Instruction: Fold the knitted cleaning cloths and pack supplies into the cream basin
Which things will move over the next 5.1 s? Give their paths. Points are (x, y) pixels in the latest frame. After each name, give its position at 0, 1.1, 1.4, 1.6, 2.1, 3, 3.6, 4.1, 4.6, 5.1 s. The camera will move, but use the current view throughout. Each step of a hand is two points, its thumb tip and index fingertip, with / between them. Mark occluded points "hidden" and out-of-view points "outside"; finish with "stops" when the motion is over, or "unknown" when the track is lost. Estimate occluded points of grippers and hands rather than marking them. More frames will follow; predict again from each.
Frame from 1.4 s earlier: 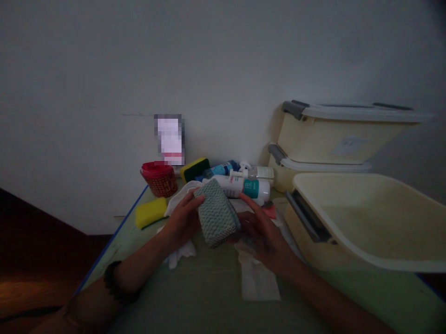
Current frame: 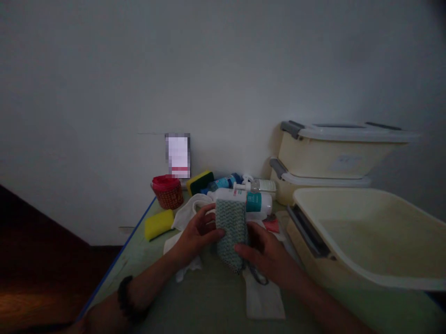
gray-green knitted cloth: (231, 232) (298, 202) (295, 195) (267, 183) (250, 202) (268, 208) (242, 220) (252, 236) (254, 218) (254, 175)
left hand: (224, 234)/(221, 208) (282, 172)/(281, 166) (294, 170)/(283, 166) (265, 155)/(257, 155) (261, 196)/(256, 184) (250, 189)/(246, 175) (244, 192)/(237, 187) (242, 191)/(234, 184) (246, 179)/(235, 169) (255, 217)/(254, 196)
right hand: (237, 246)/(235, 228) (299, 189)/(291, 194) (294, 197)/(285, 189) (274, 207)/(272, 198) (260, 189)/(258, 188) (275, 184)/(278, 171) (256, 206)/(255, 200) (266, 190)/(272, 198) (272, 177)/(267, 183) (289, 145)/(287, 149)

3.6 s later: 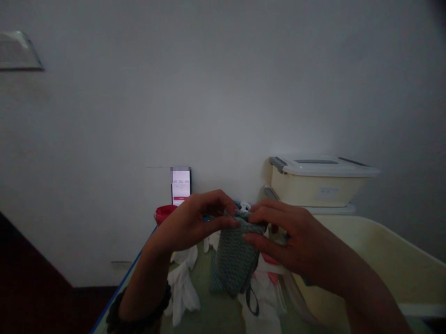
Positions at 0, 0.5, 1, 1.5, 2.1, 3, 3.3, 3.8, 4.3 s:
gray-green knitted cloth: (237, 250) (245, 265) (246, 249) (246, 210) (244, 206) (246, 197) (250, 194) (273, 185) (340, 212)
left hand: (238, 226)/(233, 221) (236, 225)/(230, 219) (239, 214)/(231, 205) (249, 248)/(248, 227) (249, 242)/(249, 230) (244, 223)/(246, 216) (248, 236)/(248, 224) (249, 223)/(246, 241) (299, 232)/(286, 230)
right hand: (248, 238)/(248, 233) (254, 225)/(261, 231) (258, 214)/(255, 218) (268, 190)/(268, 191) (264, 192)/(271, 195) (249, 204)/(251, 194) (255, 196)/(252, 191) (281, 185)/(278, 186) (349, 205)/(343, 207)

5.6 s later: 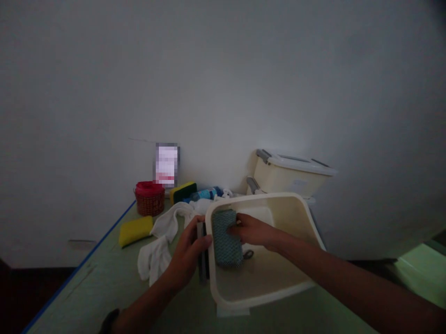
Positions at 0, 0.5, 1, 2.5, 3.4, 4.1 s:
cream basin with gray handles: (264, 250) (266, 248) (266, 247) (311, 241) stops
left hand: (211, 236)/(212, 227) (212, 235)/(212, 227) (212, 236)/(213, 226) (255, 212)/(252, 221) (197, 231)/(198, 233) (190, 221)/(186, 215)
right hand: (229, 232)/(221, 232) (232, 231)/(238, 235) (228, 265)/(216, 224) (285, 212)/(277, 212) (223, 234)/(220, 219) (225, 228)/(224, 227)

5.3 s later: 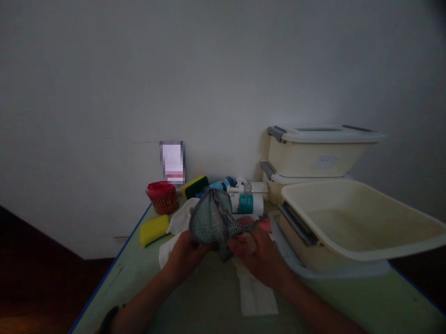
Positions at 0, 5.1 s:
gray-green knitted cloth: (216, 221) (204, 238)
right hand: (233, 243)/(233, 234) (252, 213)/(240, 217)

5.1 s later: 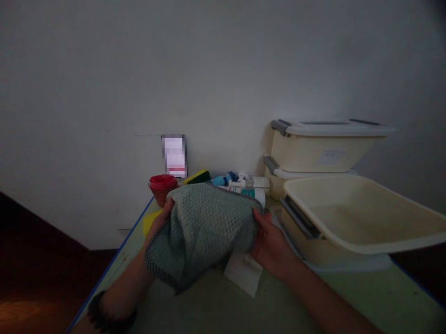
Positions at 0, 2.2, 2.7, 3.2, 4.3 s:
gray-green knitted cloth: (206, 230) (222, 236) (223, 240) (222, 243) (223, 245)
right hand: (253, 206)/(242, 210) (262, 205)/(252, 200) (254, 210)/(250, 201) (257, 206)/(249, 202) (251, 215)/(246, 209)

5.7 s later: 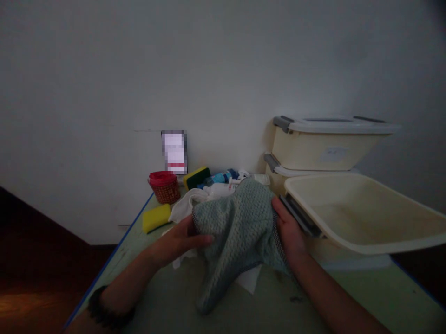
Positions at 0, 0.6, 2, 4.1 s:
gray-green knitted cloth: (238, 236) (220, 228) (227, 216) (228, 229)
left hand: (212, 238)/(216, 215) (194, 216)/(191, 191) (185, 221)/(199, 192) (188, 197)/(186, 196)
right hand: (270, 197)/(264, 189) (245, 220)/(242, 201) (247, 219)/(245, 199) unknown

